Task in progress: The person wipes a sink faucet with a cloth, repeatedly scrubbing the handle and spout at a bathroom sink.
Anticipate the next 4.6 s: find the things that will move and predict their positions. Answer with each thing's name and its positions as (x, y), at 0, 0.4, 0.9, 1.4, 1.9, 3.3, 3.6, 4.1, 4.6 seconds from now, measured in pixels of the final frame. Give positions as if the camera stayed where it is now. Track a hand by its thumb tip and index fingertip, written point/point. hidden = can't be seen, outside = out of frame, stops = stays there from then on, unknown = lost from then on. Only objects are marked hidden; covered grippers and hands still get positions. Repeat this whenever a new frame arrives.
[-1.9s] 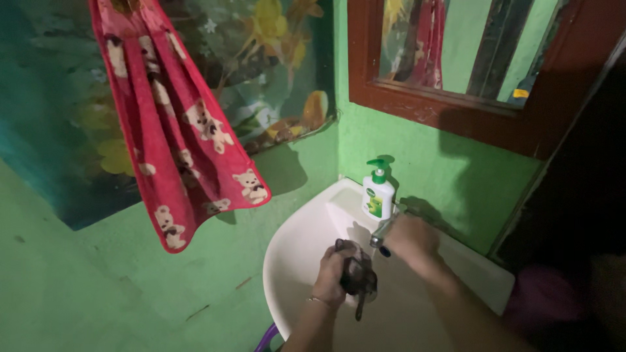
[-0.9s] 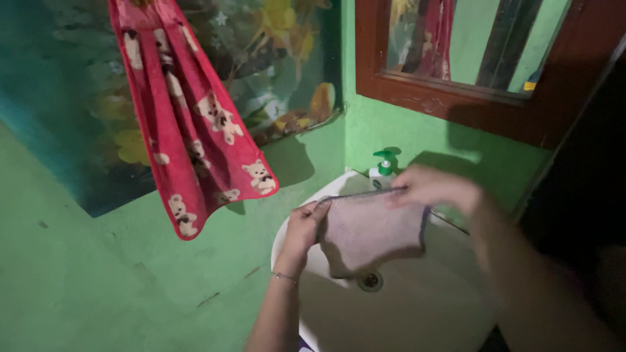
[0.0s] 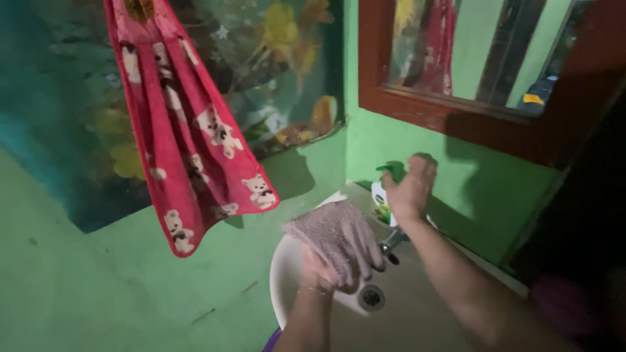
grey-pink cloth with dark trim: (337, 238) (333, 230) (328, 229) (327, 237) (342, 248) (332, 242) (333, 247) (342, 270) (350, 281)
white soap bottle with green pump: (384, 200) (379, 196) (380, 213) (377, 224) (368, 214) (367, 195) stops
left hand: (312, 220)/(336, 211) (299, 212)/(333, 203) (292, 211)/(321, 205) (288, 216)/(319, 206) (307, 215)/(334, 211) (305, 219)/(334, 211) (303, 228)/(336, 218) (298, 250)/(328, 242) (287, 244)/(330, 246)
right hand: (383, 174)/(406, 160) (371, 192)/(392, 176) (359, 196)/(363, 162) (364, 221)/(353, 194) (356, 207)/(350, 180) (363, 190)/(393, 145) (352, 211)/(362, 189) (378, 246)/(377, 244) (383, 249)/(377, 244)

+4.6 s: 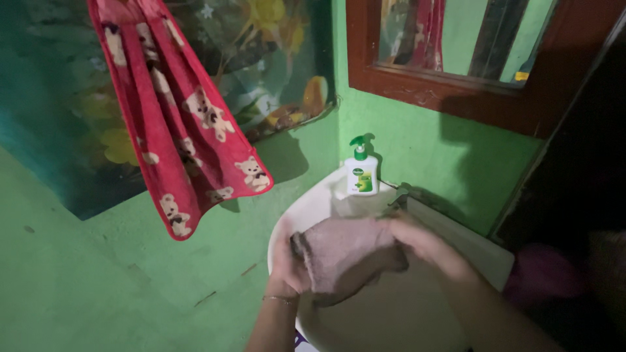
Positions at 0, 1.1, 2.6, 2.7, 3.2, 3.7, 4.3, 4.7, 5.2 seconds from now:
grey-pink cloth with dark trim: (346, 256) (339, 239) (363, 217) (367, 217) (342, 233) (342, 218) (352, 240) stops
left hand: (283, 222)/(325, 223) (326, 209)/(353, 212) (355, 233)/(360, 230) (360, 251)/(365, 245) (335, 220)/(347, 215) (332, 219)/(354, 215) (336, 231)/(355, 225) (340, 228)/(355, 228) (339, 231)/(357, 231)
right hand: (378, 224)/(372, 220) (343, 223)/(336, 221) (357, 182)/(352, 182) (366, 169)/(361, 173) (351, 220)/(346, 219) (338, 217)/(333, 217) (360, 188)/(355, 193) (354, 197)/(332, 198) (367, 178)/(362, 187)

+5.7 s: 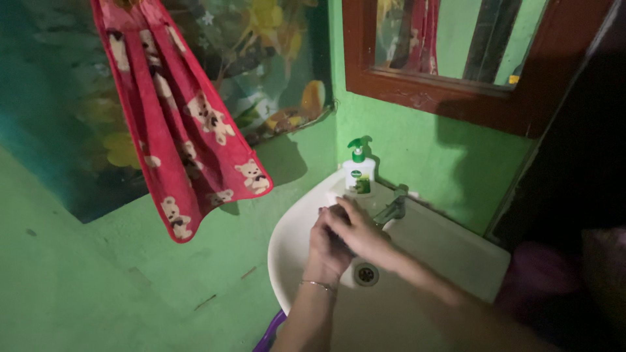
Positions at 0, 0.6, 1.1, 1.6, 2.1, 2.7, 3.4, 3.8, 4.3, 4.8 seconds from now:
grey-pink cloth with dark trim: (337, 223) (361, 247) (373, 251) (373, 255) (362, 257) (383, 259) (348, 251) (345, 256) (372, 263) (370, 252)
left hand: (322, 209)/(349, 206) (345, 235)/(361, 230) (369, 236)/(368, 237) (362, 234)/(358, 238) (355, 229)/(359, 239) (366, 231)/(375, 233) (336, 226)/(345, 228) (334, 238)/(343, 234) (358, 231)/(365, 236) (360, 237)/(371, 238)
right hand: (336, 215)/(336, 205) (375, 194)/(377, 203) (374, 237)/(373, 242) (366, 228)/(357, 231) (360, 228)/(356, 238) (378, 236)/(384, 238) (358, 252)/(355, 227) (352, 270)/(346, 236) (368, 260)/(365, 262) (369, 233)/(366, 235)

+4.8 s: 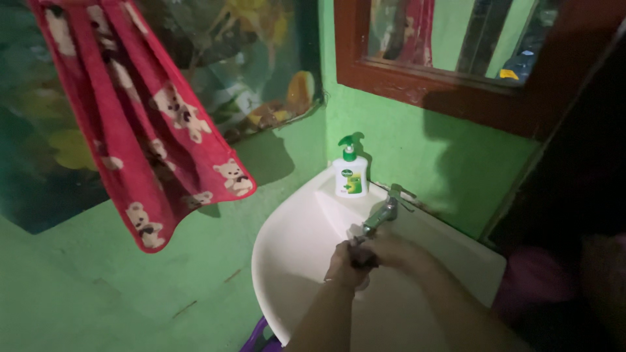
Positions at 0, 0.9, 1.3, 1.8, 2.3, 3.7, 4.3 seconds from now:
grey-pink cloth with dark trim: (361, 256) (352, 247) (357, 265) (346, 274) (346, 264) (361, 306) (378, 326)
left hand: (350, 239)/(362, 240) (359, 243)/(362, 240) (344, 236)/(357, 248) (334, 240)/(360, 251) (326, 246)/(334, 260) (314, 256)/(305, 254) (339, 316)/(338, 313)
right hand: (360, 236)/(357, 238) (376, 227)/(380, 238) (356, 273)/(348, 257) (340, 265)/(342, 253) (336, 250)/(340, 247) (392, 268)/(414, 247) (415, 277)/(403, 275)

